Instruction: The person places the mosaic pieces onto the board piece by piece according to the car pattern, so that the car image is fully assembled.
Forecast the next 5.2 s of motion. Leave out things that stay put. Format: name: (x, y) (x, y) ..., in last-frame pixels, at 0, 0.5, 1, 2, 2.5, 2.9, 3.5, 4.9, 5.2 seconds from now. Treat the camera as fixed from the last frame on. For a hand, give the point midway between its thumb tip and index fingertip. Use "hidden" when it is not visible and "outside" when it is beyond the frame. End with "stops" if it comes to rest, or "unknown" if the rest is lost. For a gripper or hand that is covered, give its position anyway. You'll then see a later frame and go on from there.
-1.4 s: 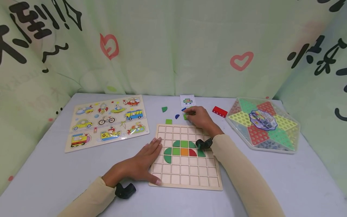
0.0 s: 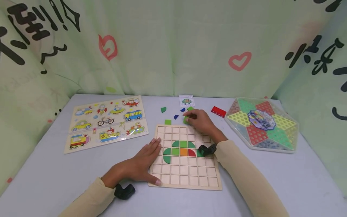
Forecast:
light green square tile: (186, 121) (186, 127) (182, 136) (177, 157) (175, 160) stops
right hand: (189, 118) (189, 124) (184, 132) (180, 153) (178, 157) (178, 157) (180, 147) (171, 118) (171, 119)

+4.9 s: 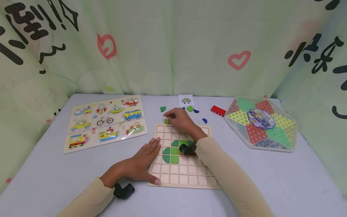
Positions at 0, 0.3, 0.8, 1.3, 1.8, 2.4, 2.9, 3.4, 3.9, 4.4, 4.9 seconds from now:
light green square tile: (166, 121) (166, 121) (166, 121) (168, 120) (170, 120) (179, 126) (184, 139) (186, 151) (184, 158) stops
right hand: (171, 117) (170, 118) (170, 119) (171, 119) (172, 118) (183, 123) (187, 136) (189, 147) (187, 155) stops

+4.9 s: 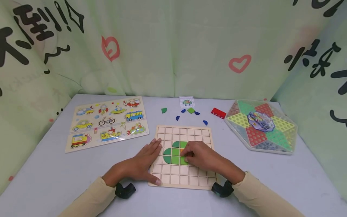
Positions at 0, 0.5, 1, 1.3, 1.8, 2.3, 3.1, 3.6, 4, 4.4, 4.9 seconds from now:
right hand: (187, 157) (189, 148) (195, 131) (197, 121) (193, 116) (197, 108) (194, 110) (193, 109) (195, 107) (194, 111) (197, 114)

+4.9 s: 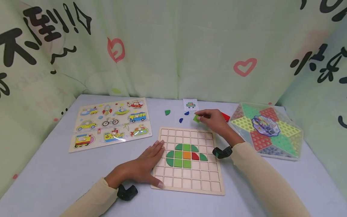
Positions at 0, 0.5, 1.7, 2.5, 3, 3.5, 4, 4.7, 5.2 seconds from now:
light green square tile: (197, 119) (192, 134) (196, 162) stops
right hand: (200, 116) (195, 131) (199, 158) (198, 160) (196, 158) (191, 146) (184, 132) (177, 115) (177, 110)

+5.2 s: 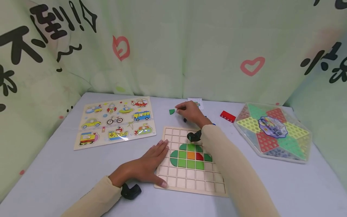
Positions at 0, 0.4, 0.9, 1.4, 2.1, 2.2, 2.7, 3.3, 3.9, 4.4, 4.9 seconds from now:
dark green quarter-circle tile: (172, 112) (172, 112) (172, 111) (172, 111) (174, 110) (175, 110) (178, 112) (185, 127) (198, 141) (205, 153) (208, 166)
right hand: (181, 110) (180, 109) (177, 111) (175, 112) (179, 110) (180, 109) (184, 111) (190, 125) (201, 138) (207, 150) (211, 163)

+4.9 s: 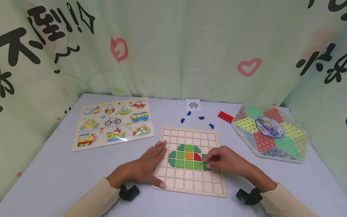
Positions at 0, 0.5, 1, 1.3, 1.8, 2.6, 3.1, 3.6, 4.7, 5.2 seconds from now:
right hand: (209, 163) (208, 162) (212, 146) (216, 134) (218, 123) (214, 125) (213, 123) (213, 124) (210, 126) (211, 125)

